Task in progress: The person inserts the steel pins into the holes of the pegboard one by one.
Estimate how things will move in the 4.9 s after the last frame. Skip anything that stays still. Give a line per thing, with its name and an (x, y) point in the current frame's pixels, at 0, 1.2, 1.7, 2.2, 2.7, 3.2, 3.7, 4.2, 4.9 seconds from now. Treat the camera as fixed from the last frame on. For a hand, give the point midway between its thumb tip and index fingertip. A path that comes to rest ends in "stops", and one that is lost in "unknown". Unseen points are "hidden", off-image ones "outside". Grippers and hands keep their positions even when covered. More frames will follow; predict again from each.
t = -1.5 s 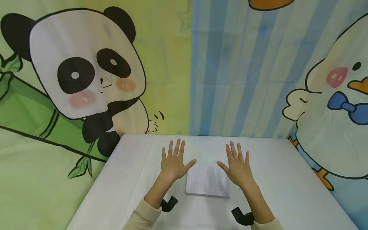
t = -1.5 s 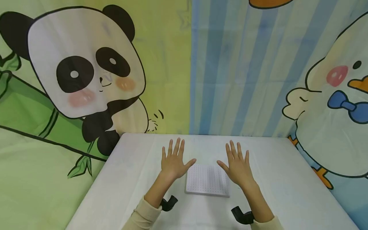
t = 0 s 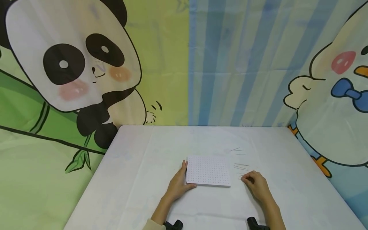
thin steel pin: (241, 179) (190, 156) stops
thin steel pin: hidden (244, 175) (244, 175) (244, 175) (244, 175) (242, 175) (240, 172) (201, 156) (190, 158)
right hand: (242, 180) (190, 152) (189, 155) (193, 155) (235, 166) (243, 176) (239, 172) (201, 153) (189, 155)

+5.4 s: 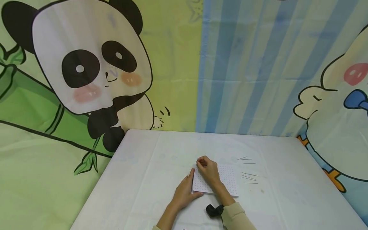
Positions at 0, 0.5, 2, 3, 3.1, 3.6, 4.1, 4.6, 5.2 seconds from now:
thin steel pin: (251, 183) (251, 183) (249, 181) (242, 174) (240, 172) (213, 167) (198, 165) stops
right hand: (196, 162) (196, 163) (249, 184) (242, 175) (239, 173) (213, 165) (197, 163) stops

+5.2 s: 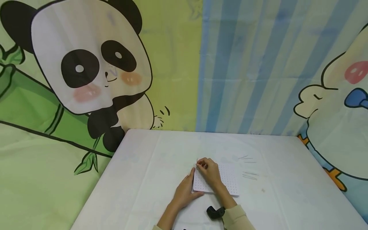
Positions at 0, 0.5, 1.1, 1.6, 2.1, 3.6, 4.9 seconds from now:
thin steel pin: (252, 179) (252, 179) (250, 178) (249, 177) (249, 177) (197, 167) (198, 165)
right hand: (196, 165) (212, 167) (249, 175) (249, 179) (249, 179) (196, 165) (199, 169)

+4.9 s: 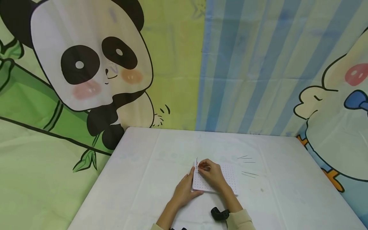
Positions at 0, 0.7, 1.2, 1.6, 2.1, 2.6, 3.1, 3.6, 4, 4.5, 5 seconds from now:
thin steel pin: (249, 176) (247, 175) (246, 174) (246, 174) (231, 169) (205, 169) (197, 168) stops
right hand: (199, 168) (242, 170) (246, 176) (246, 175) (231, 164) (205, 167) (196, 166) (195, 167) (195, 168) (197, 168) (222, 164)

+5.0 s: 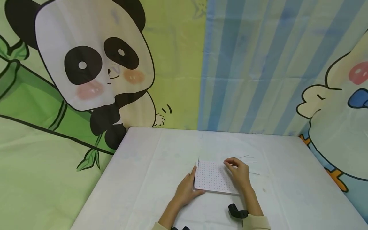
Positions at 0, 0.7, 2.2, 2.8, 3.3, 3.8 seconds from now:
thin steel pin: (253, 173) (251, 172) (238, 166) (201, 169) (198, 168) (198, 169)
right hand: (224, 163) (251, 173) (237, 161) (201, 166) (197, 168) (197, 168)

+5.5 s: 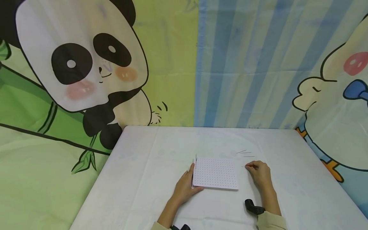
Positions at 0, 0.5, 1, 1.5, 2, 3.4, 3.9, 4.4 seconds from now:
thin steel pin: (246, 167) (246, 167) (243, 162) (211, 165) (197, 168) stops
right hand: (246, 167) (246, 168) (241, 158) (211, 161) (196, 167) (195, 170) (214, 161) (242, 152)

